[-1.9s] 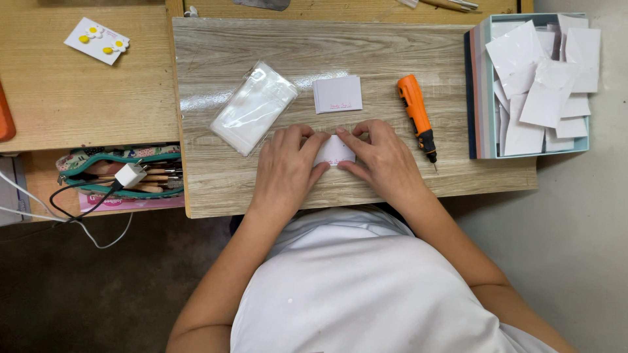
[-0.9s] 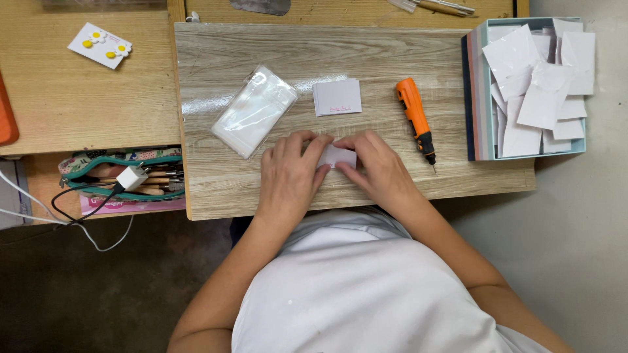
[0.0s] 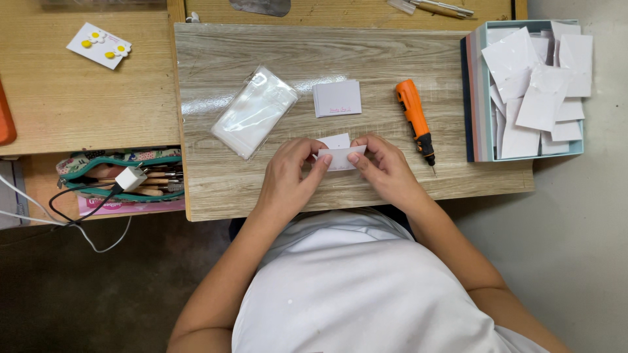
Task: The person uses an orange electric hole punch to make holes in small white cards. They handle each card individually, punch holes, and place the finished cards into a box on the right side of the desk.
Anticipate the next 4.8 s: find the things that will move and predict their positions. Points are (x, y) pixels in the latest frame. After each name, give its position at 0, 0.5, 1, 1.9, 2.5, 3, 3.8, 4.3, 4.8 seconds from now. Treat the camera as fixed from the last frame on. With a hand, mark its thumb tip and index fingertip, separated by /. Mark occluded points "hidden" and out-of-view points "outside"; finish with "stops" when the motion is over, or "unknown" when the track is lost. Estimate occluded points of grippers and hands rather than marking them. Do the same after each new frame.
small white card with pink lettering: (341, 158) (340, 160) (365, 132) (349, 137) (349, 137) (349, 137) (349, 137) (349, 137) (353, 144)
small white card with pink lettering: (335, 141) (335, 141) (332, 152) (335, 162) (343, 159) (341, 159) (342, 161) (344, 160) (334, 175)
left hand: (327, 158)/(324, 155) (325, 154)/(321, 151) (321, 168)/(314, 147) (321, 168)/(320, 145) (328, 161)/(325, 156) (325, 156)/(323, 151) (327, 158)/(325, 153) (328, 161)/(326, 155) (320, 165)/(317, 163)
right hand: (351, 156)/(350, 152) (351, 159)/(353, 156) (378, 136)/(384, 108) (355, 146)/(348, 136) (355, 153)/(358, 155) (351, 160)/(355, 158) (353, 158)/(357, 157) (354, 156)/(358, 152) (359, 161)/(360, 130)

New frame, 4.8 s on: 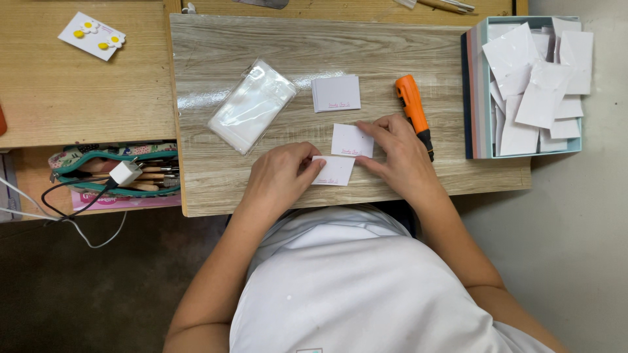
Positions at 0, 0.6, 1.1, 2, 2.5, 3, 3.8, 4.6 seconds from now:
small white card with pink lettering: (352, 140) (353, 145) (351, 144) (345, 146) (351, 147) (340, 148) (336, 148) (334, 143)
small white card with pink lettering: (333, 171) (317, 156) (312, 154) (308, 159) (318, 155) (332, 156) (334, 157) (334, 147)
left hand: (319, 161)/(316, 159) (302, 145)/(312, 132) (306, 149)/(313, 137) (304, 156)/(302, 142) (317, 158)/(317, 137) (323, 164)/(325, 157) (321, 162)/(321, 152) (319, 154)/(321, 135)
right hand: (358, 157)/(359, 125) (354, 162)/(359, 133) (351, 163)/(352, 126) (358, 164)/(358, 129) (356, 155)/(359, 132) (356, 144)/(347, 140) (349, 147)/(345, 142) (350, 148)/(342, 140)

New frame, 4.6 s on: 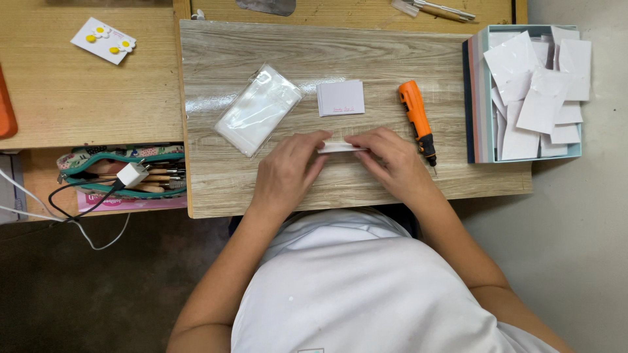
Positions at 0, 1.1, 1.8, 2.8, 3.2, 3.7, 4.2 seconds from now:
orange electric hole punch: (418, 119) (418, 119) (418, 119) (425, 108) (420, 119) (423, 134) (452, 105)
small white card with pink lettering: (339, 150) (342, 149) (355, 152) (386, 142) (387, 144) (400, 129) (436, 80)
left hand: (325, 156)/(326, 138) (327, 153)/(332, 147) (347, 166)/(349, 142) (373, 157)/(377, 135) (373, 161)/(376, 139) (388, 148)/(386, 129) (420, 101)/(422, 83)
right hand: (355, 151)/(348, 143) (357, 148)/(344, 142) (369, 153)/(362, 130) (420, 124)/(421, 109) (410, 135)/(425, 106) (416, 145)/(427, 125) (442, 120)/(464, 74)

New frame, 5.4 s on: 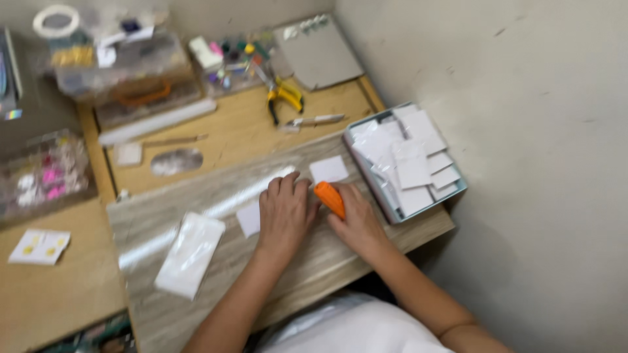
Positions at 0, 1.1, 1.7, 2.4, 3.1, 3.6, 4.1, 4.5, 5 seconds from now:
orange electric hole punch: (333, 202) (273, 261) (273, 254) (278, 260) (281, 262) (278, 267) (283, 262) stops
left hand: (318, 205)/(308, 185) (257, 278)/(249, 260) (257, 274)/(250, 253) (267, 280)/(259, 255) (260, 252)/(257, 243) (256, 232)/(249, 208) (262, 235)/(250, 204) (261, 232)/(251, 202) (245, 226)/(245, 216)
right hand: (331, 215)/(329, 185) (275, 266)/(268, 250) (281, 260)/(275, 247) (284, 267)/(275, 248) (285, 268)/(279, 253) (277, 287)/(270, 253) (278, 232)/(268, 207) (276, 227)/(266, 201) (274, 237)/(262, 210)

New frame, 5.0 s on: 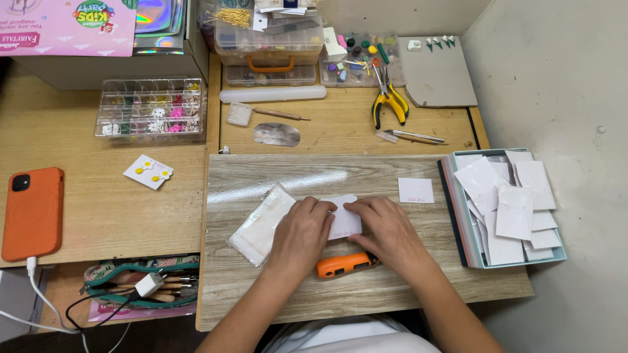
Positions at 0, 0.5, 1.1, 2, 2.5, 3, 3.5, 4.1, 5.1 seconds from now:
orange electric hole punch: (351, 264) (347, 264) (368, 250) (379, 259) (380, 256) (379, 255) (378, 256) (389, 244) (390, 229)
small white card with pink lettering: (342, 222) (322, 226) (347, 257) stops
left hand: (331, 217)/(332, 208) (309, 218)/(314, 213) (335, 248)/(334, 243) (366, 305)/(359, 273) (369, 317)/(364, 278) (361, 301)/(363, 275) (356, 301)/(360, 281) (356, 300)/(354, 282) (333, 278)/(327, 243)
right hand: (351, 237)/(349, 208) (342, 277)/(344, 250) (363, 261)/(360, 240) (379, 235)/(364, 229) (382, 232)/(368, 226) (376, 232)/(363, 228) (373, 232)/(362, 227) (410, 218)/(380, 212) (379, 230)/(374, 211)

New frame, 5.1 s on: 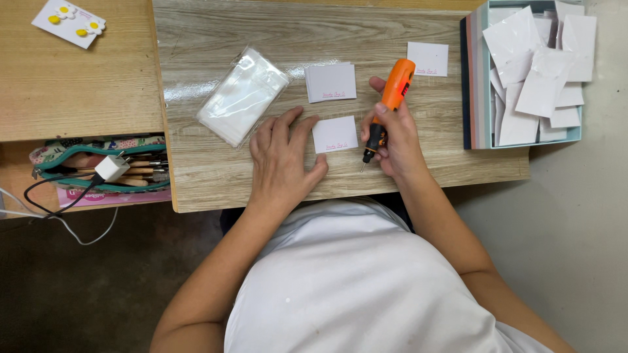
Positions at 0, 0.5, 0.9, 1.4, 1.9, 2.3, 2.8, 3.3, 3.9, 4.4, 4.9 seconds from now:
orange electric hole punch: (390, 103) (385, 71) (375, 75) stops
right hand: (377, 102)/(373, 81) (359, 85)/(360, 80) (352, 83)/(352, 78) (353, 83)/(354, 79) (353, 82)/(354, 78) (351, 83)/(353, 79) (352, 78)/(353, 73) stops

